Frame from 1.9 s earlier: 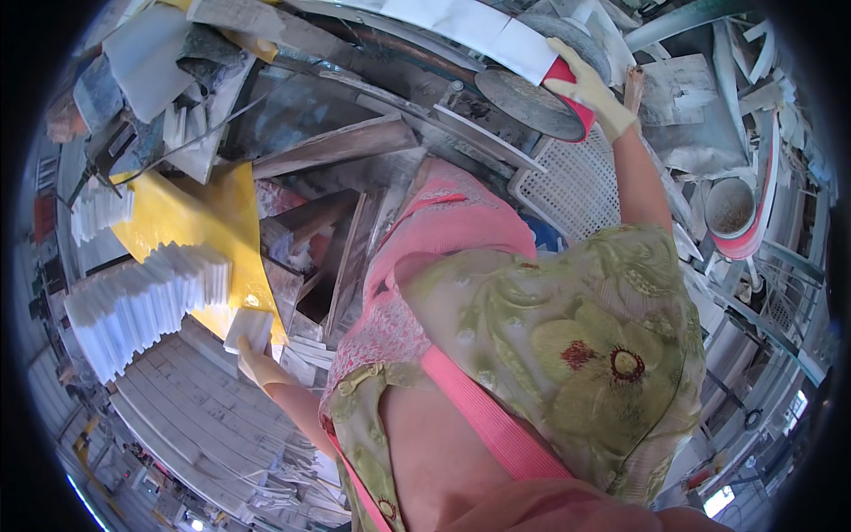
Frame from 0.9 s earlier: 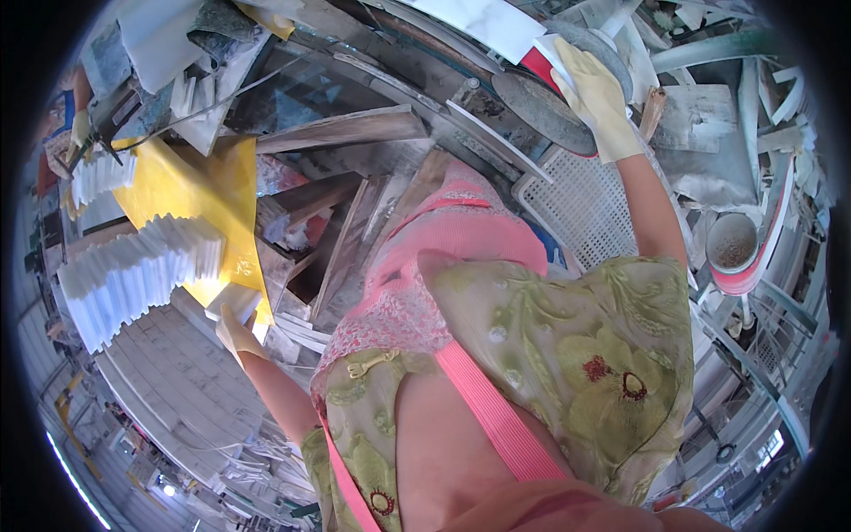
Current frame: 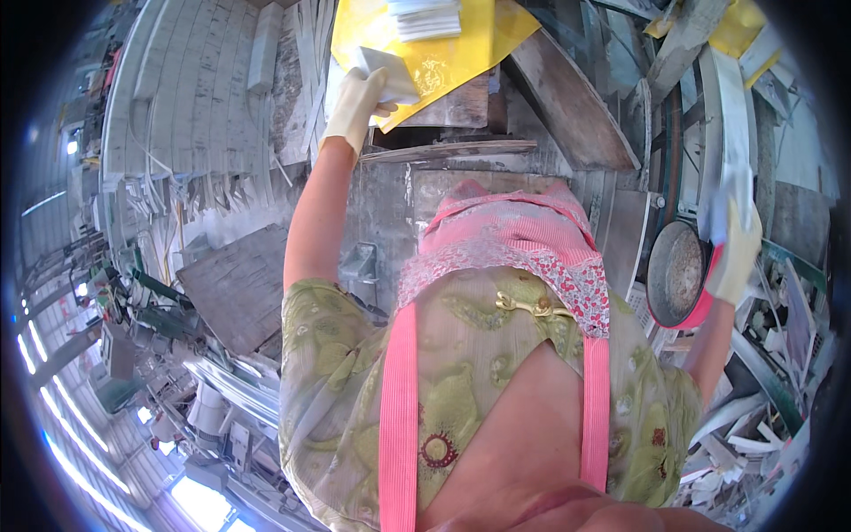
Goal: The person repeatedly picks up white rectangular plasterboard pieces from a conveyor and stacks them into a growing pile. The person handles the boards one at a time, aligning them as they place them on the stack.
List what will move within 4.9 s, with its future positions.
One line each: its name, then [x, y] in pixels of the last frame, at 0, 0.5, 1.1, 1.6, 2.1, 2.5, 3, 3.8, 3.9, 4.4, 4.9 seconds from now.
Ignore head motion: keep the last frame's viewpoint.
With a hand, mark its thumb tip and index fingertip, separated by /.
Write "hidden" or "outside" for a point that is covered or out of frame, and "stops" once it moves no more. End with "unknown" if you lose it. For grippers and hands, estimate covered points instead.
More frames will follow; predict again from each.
bundle of white tiles: [386, 76] [386, 72] [385, 79] [392, 78] [389, 78] [397, 80] [390, 66] [370, 89] [366, 88] [376, 85] [393, 72]
small batch of white tiles: [725, 206] [398, 71] hidden hidden hidden hidden hidden hidden hidden hidden hidden
small batch of white tiles: hidden hidden [728, 206] [732, 191] [732, 151] [709, 124] [405, 72] hidden hidden hidden hidden
small batch of white tiles: hidden hidden hidden hidden hidden hidden hidden [722, 123] [720, 114] [719, 158] [723, 191]
left hand: [383, 75]/[383, 79] [395, 60]/[390, 58] [384, 62]/[366, 62] [393, 63]/[373, 58] [392, 68]/[384, 60] [407, 56]/[388, 67] [391, 72]/[414, 48] [366, 82]/[327, 77] [363, 85]/[327, 81] [375, 75]/[339, 71] [392, 63]/[362, 57]
right hand: [732, 196]/[739, 190] [373, 88]/[392, 47] [725, 225]/[743, 209] [725, 202]/[741, 193] [724, 169]/[732, 144] [721, 119]/[717, 114] [378, 77]/[406, 42] [712, 91]/[728, 90] [705, 81]/[722, 78] [704, 116]/[726, 109] [720, 217]/[736, 187]

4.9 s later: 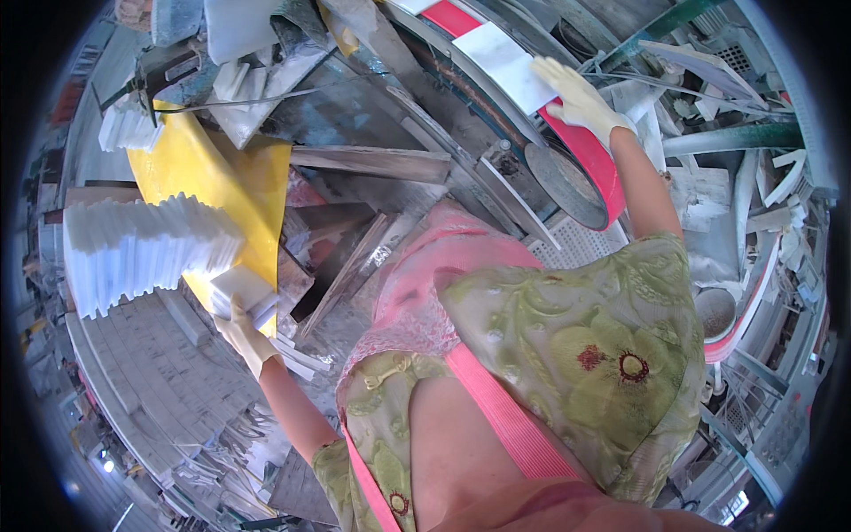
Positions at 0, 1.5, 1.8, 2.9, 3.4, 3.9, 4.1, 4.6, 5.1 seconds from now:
small batch of white tiles: [524, 81] [491, 55] [475, 41] [252, 264] hidden hidden hidden hidden hidden
left hand: [234, 295]/[221, 301] [244, 293]/[224, 296] [249, 301]/[226, 293] [237, 282]/[232, 289] [259, 284]/[229, 266] [250, 297]/[212, 273] [250, 295]/[209, 276] [243, 307]/[214, 311] [248, 313]/[234, 323]
right hand: [545, 102]/[529, 64] [495, 66]/[489, 46] [476, 50]/[482, 47] [253, 284]/[248, 255] [259, 315]/[250, 286] [227, 282]/[227, 253] [216, 297]/[217, 269] [224, 285]/[233, 260] [223, 274]/[224, 275]

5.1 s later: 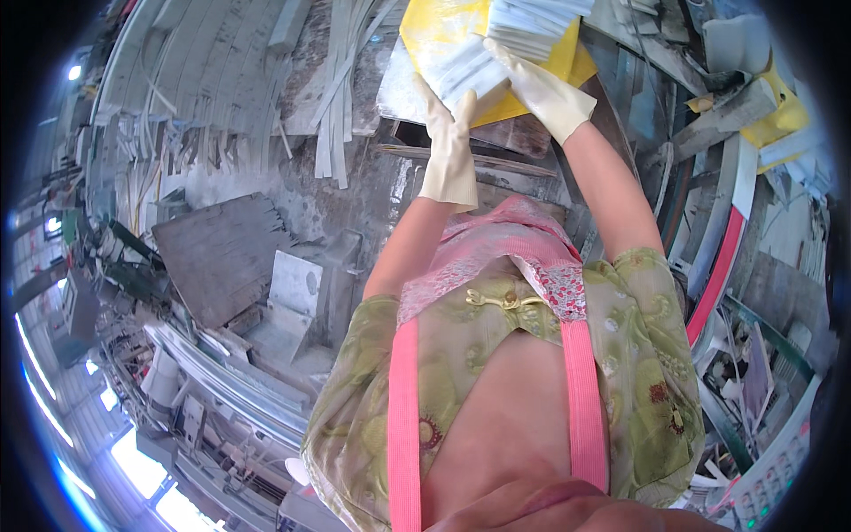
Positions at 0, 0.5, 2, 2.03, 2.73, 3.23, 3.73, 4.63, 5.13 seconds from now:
bundle of white tiles: [465, 73] [451, 79] [426, 92] [429, 92] [432, 79] [429, 79] [432, 86] [484, 79] [489, 79]
small batch of white tiles: hidden hidden [727, 191] [727, 194] [720, 239] [731, 233] [730, 208] [545, 134] [505, 121]
left hand: [475, 96]/[417, 74] [453, 90]/[401, 71] [427, 110]/[406, 58] [428, 110]/[408, 59] [436, 89]/[418, 43] [435, 90]/[418, 41] [435, 96]/[421, 49] [502, 91]/[460, 53] [501, 88]/[469, 43]
right hand: [495, 48]/[472, 44] [502, 90]/[481, 55] [723, 153]/[739, 152] [723, 156]/[739, 155] [707, 274]/[728, 252] [722, 249]/[738, 237] [723, 217]/[737, 200] [582, 120]/[569, 112] [534, 93]/[523, 90]

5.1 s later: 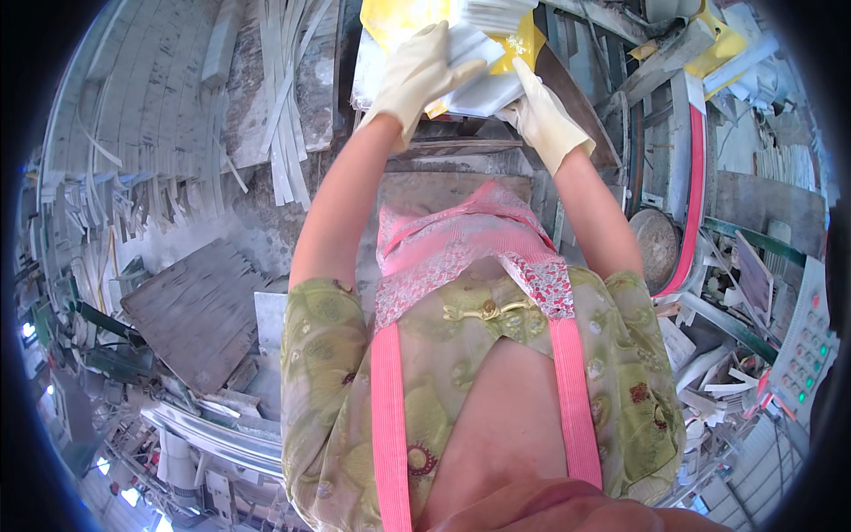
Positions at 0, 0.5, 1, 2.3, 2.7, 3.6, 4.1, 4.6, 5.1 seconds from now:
bundle of white tiles: [465, 56] [459, 60] [453, 67] [465, 62] [462, 61] [451, 89] [239, 104] [111, 97] [99, 80]
small batch of white tiles: [487, 94] [488, 76] hidden hidden hidden hidden hidden hidden hidden
left hand: [481, 63]/[439, 25] [471, 72]/[392, 60] [409, 78]/[384, 73] [454, 96]/[418, 44] [455, 97]/[419, 50] [433, 117]/[412, 46] [219, 136]/[214, 79] [107, 116]/[110, 72] [95, 95]/[99, 60]
right hand: [515, 62]/[496, 64] [495, 91]/[491, 69] [485, 31]/[452, 33] [452, 31]/[416, 37] [468, 38]/[430, 42] [453, 108]/[460, 68] [261, 128]/[274, 82] [120, 118]/[140, 83] [109, 97]/[126, 58]

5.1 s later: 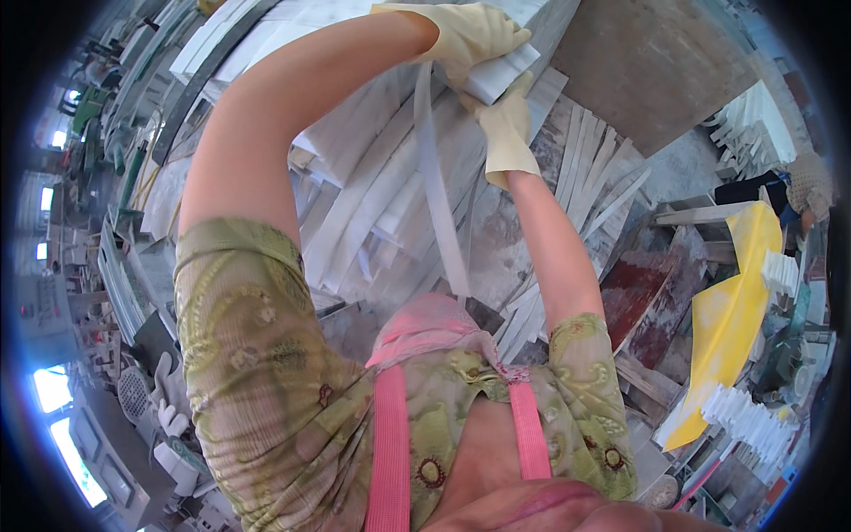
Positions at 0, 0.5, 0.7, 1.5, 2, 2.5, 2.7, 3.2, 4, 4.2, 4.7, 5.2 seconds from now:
bundle of white tiles: [497, 69] [484, 61] [484, 55] [474, 54] [462, 64] stops
long thin white strip: [432, 166] [432, 166] [432, 166] [411, 113] [393, 88] [374, 108] [368, 115] [363, 133] [383, 166] [395, 164] [393, 162] [383, 147]
left hand: [460, 72]/[520, 32] [449, 68]/[509, 25] [439, 66]/[502, 19] [478, 110]/[475, 62] [393, 161]/[391, 128] [385, 155]/[382, 126] [388, 162]/[386, 133] [396, 178]/[394, 151] [413, 191]/[408, 163] [415, 199]/[407, 167] [412, 200]/[408, 171] [399, 189]/[398, 164]
right hand: [459, 97]/[519, 76] [459, 97]/[509, 73] [459, 96]/[511, 62] [510, 59]/[497, 56] [503, 62]/[500, 59] [584, 59]/[576, 50] [524, 41]/[527, 41] [438, 59]/[459, 25] [533, 37]/[538, 33] [523, 40]/[521, 39] [513, 46]/[528, 39] [489, 72]/[528, 58]

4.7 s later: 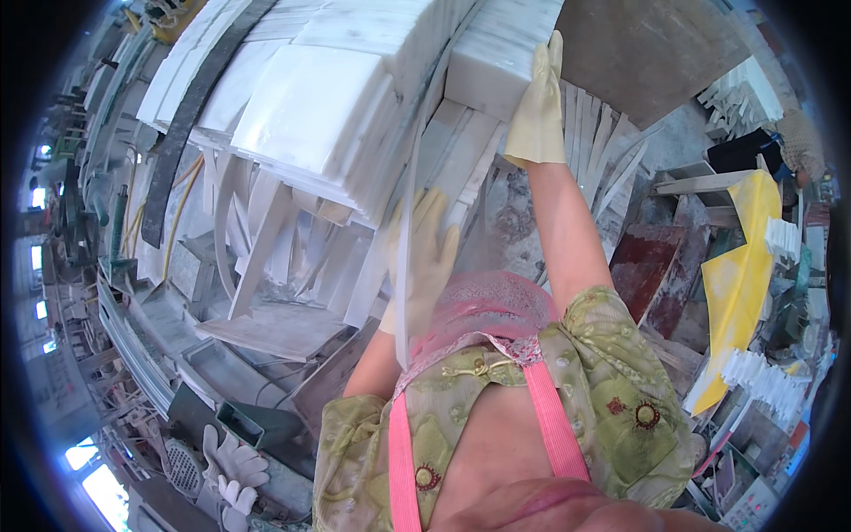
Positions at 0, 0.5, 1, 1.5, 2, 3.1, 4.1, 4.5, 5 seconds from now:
bundle of white tiles: [487, 77] [487, 77] [492, 70] [506, 79] [503, 82] [490, 75] stops
long thin white strip: [410, 180] [398, 171] [404, 170] [401, 185] [405, 187] [404, 166] [389, 196] [375, 177] [388, 167]
left hand: [449, 228]/[441, 197] [438, 221]/[430, 192] [433, 224]/[433, 199] [433, 225]/[435, 200] [434, 229]/[438, 204] [430, 221]/[433, 202] [402, 226]/[419, 207] [364, 227]/[364, 198] [361, 242]/[369, 214]
right hand: [542, 53]/[547, 40] [518, 81]/[548, 59] [504, 66]/[552, 45] [522, 76]/[540, 49] [525, 78]/[542, 59] [477, 67]/[491, 36] [482, 55]/[468, 39] [476, 52]/[469, 33] [625, 100]/[617, 91]

